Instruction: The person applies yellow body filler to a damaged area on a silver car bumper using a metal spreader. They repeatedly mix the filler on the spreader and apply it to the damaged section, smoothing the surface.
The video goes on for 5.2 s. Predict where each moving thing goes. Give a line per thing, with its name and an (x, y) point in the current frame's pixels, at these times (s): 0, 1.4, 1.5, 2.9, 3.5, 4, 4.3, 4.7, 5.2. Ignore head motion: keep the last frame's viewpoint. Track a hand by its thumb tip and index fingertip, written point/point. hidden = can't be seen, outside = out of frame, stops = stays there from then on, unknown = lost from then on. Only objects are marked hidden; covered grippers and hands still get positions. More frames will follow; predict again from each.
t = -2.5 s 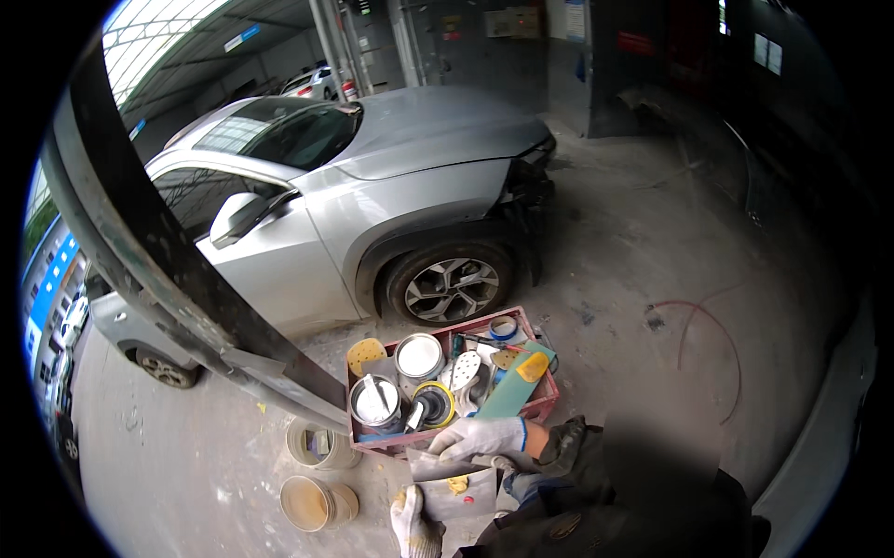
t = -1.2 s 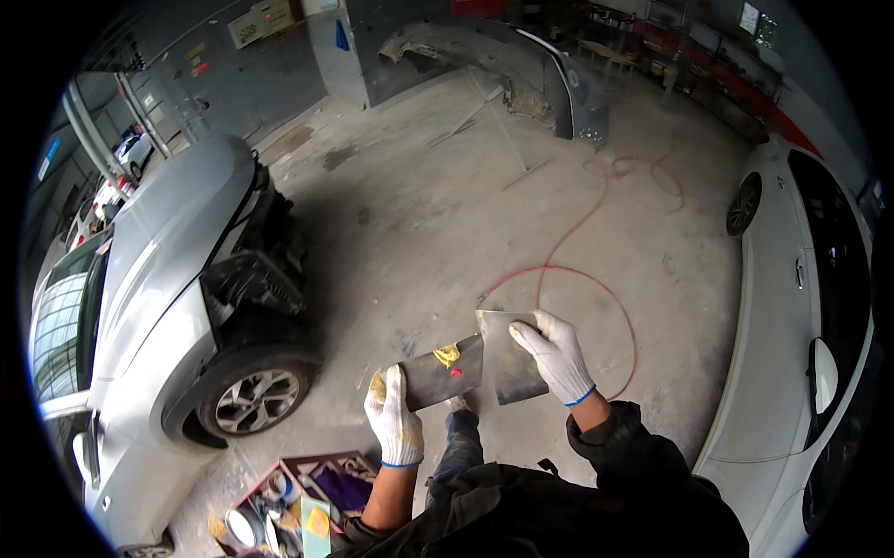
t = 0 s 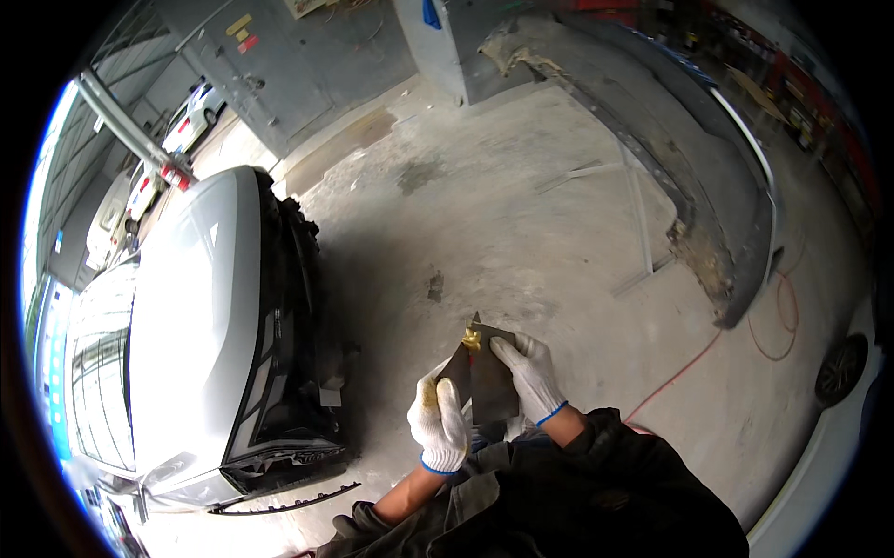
metal spreader with yellow filler: (460, 363) (355, 89) (350, 90) (283, 83) (245, 102) (232, 117) (226, 122) (224, 127) (214, 140)
bare metal spreader: (493, 379) (369, 66) (360, 70) (289, 70) (247, 95) (226, 111) (219, 122) (217, 130) (212, 137)
left hand: (444, 381)/(446, 367) (342, 95)/(346, 97) (337, 94)/(341, 96) (276, 85)/(279, 86) (241, 104)/(243, 106) (228, 120)/(231, 121) (223, 123)/(225, 124) (222, 127)/(224, 128) (215, 137)/(217, 139)
right hand: (494, 339)/(485, 340) (366, 79)/(356, 75) (361, 78)/(351, 75) (292, 73)/(286, 72) (253, 96)/(248, 96) (229, 109)/(225, 111) (221, 121)/(218, 122) (225, 126)/(220, 124) (216, 134)/(213, 133)

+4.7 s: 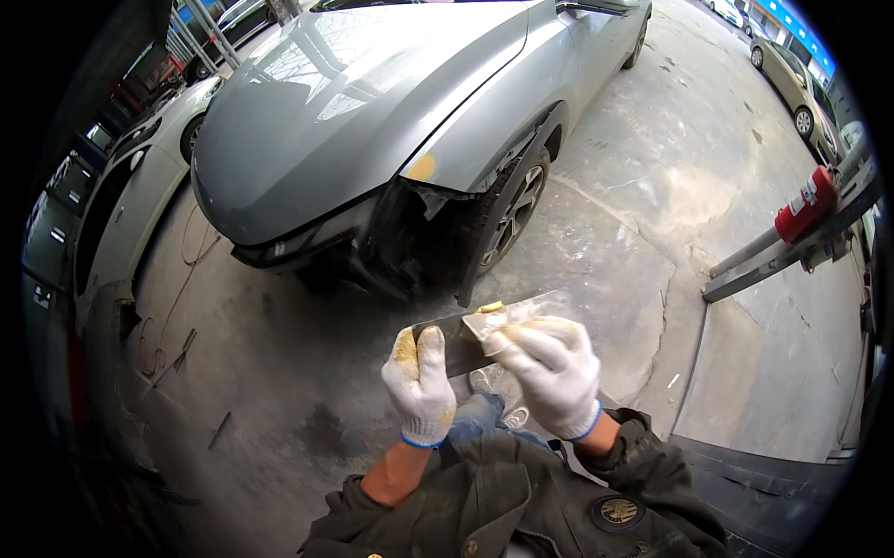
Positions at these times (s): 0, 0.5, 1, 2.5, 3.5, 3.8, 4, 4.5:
metal spreader with yellow filler: (458, 343) (436, 255) (483, 225) (493, 237) (449, 215) (483, 226) (448, 237) (430, 207)
bare metal spreader: (514, 318) (484, 264) (512, 178) (519, 191) (486, 224) (485, 185) (455, 204) (450, 194)
left hand: (427, 327)/(438, 337) (404, 257)/(418, 264) (442, 219)/(451, 228) (449, 230)/(460, 241) (418, 227)/(430, 234) (438, 224)/(443, 231) (411, 231)/(422, 236) (403, 223)/(405, 224)
right hand: (512, 371)/(496, 351) (499, 294)/(482, 276) (537, 203)/(513, 180) (545, 204)/(527, 185) (508, 241)/(481, 225) (513, 190)/(493, 173) (493, 198)/(473, 186) (471, 227)/(448, 219)

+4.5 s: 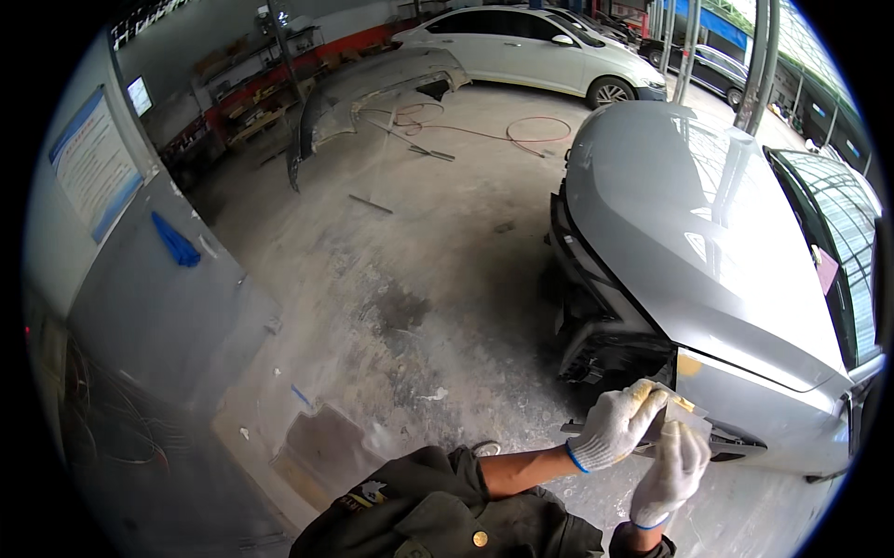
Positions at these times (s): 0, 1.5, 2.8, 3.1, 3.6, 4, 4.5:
metal spreader with yellow filler: (673, 409) (661, 389) (258, 271) (246, 231) (253, 190) (249, 177) (257, 171)
bare metal spreader: (687, 423) (667, 422) (281, 267) (262, 236) (252, 168) (263, 161) (264, 174)
left hand: (656, 391)/(654, 390) (653, 377)/(651, 376) (245, 280)/(252, 281) (234, 239)/(239, 242) (243, 194)/(247, 196) (244, 178)/(246, 181) (251, 175)/(253, 176)
right hand: (662, 447)/(668, 430) (647, 437)/(649, 424) (287, 290)/(270, 281) (266, 250)/(253, 242) (254, 169)/(252, 167) (261, 169)/(257, 165) (255, 184)/(253, 177)

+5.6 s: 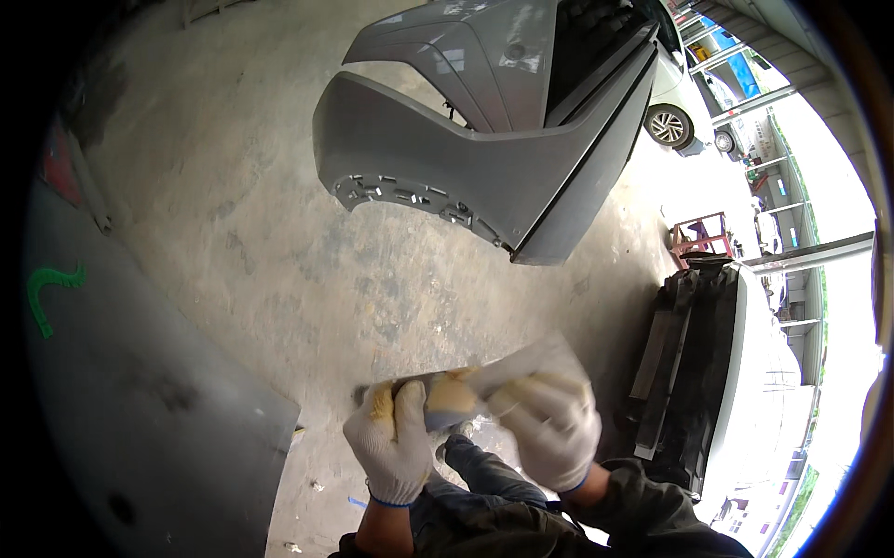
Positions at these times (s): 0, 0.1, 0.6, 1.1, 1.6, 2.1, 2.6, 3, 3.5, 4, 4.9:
metal spreader with yellow filler: (440, 396) (453, 385) (444, 376) (459, 398) (355, 285) (274, 199) (223, 164) (216, 214) (239, 187) (217, 206) (249, 247)
bare metal spreader: (524, 365) (495, 390) (482, 401) (518, 360) (445, 236) (311, 215) (278, 166) (284, 124) (258, 133) (266, 159) (246, 171)
left hand: (407, 383)/(412, 394) (413, 387)/(417, 388) (399, 380)/(406, 387) (414, 385)/(422, 390) (308, 283)/(318, 289) (236, 192)/(248, 220) (191, 157)/(200, 173) (175, 197)/(185, 206) (213, 182)/(222, 185) (184, 208)/(190, 213) (227, 250)/(233, 254)
right hand: (503, 417)/(497, 403) (469, 449)/(457, 436) (481, 441)/(467, 427) (532, 408)/(539, 382) (426, 288)/(420, 254) (283, 260)/(264, 236) (262, 197)/(252, 162) (294, 119)/(295, 114) (278, 119)/(270, 124) (281, 157)/(277, 148) (259, 163)/(260, 161)

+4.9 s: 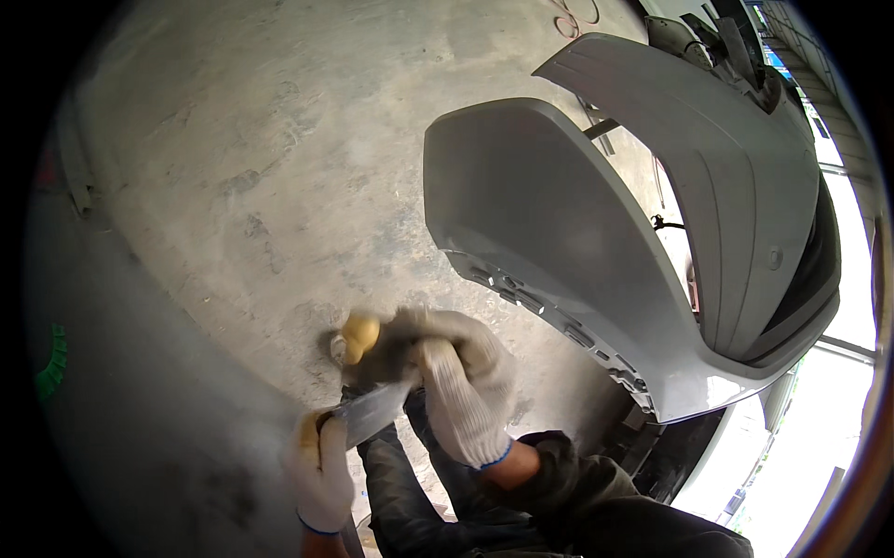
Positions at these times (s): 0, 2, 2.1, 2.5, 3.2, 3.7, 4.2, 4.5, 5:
metal spreader with yellow filler: (366, 416) (404, 492) (381, 487) (491, 538) (763, 546) (857, 378) hidden (869, 323) hidden
bare metal spreader: (380, 349) (494, 457) (512, 464) (638, 485) (810, 489) (842, 431) (854, 406) (857, 387) (852, 377)
left hand: (333, 426)/(336, 419) (403, 489)/(386, 481) (378, 487)/(351, 482) (476, 532)/(443, 511) unknown
right hand: (420, 348)/(405, 316) (511, 437)/(491, 413) (529, 437)/(499, 419) (651, 467)/(636, 449) (785, 524)/(806, 511) unknown

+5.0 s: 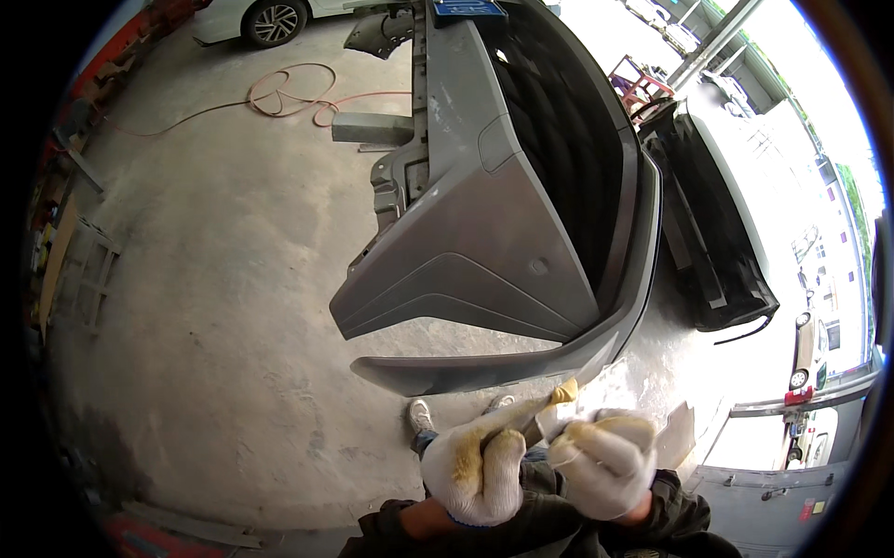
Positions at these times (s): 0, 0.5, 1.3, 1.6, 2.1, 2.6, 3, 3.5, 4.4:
metal spreader with yellow filler: (548, 410) (543, 398) (742, 395) (769, 384) (787, 351) (787, 365) (795, 363) (803, 349) (800, 334)
bare metal spreader: (576, 414) (582, 431) (732, 407) (757, 396) (786, 373) (792, 375) (795, 376) (797, 361) (796, 340)
left hand: (499, 428)/(502, 410) (503, 408)/(510, 392) (733, 400)/(732, 393) (765, 385)/(763, 379) (783, 349)/(784, 345) (789, 354)/(787, 356) (798, 356)/(795, 358) (804, 342)/(802, 344) (801, 334)/(799, 332)
right hand: (556, 469)/(549, 455) (567, 479)/(569, 466) (712, 430)/(721, 425) (744, 413)/(749, 406) (782, 382)/(789, 375) (788, 385)/(795, 376) (791, 378)/(797, 371) (793, 363)/(799, 357) (797, 335)/(796, 333)

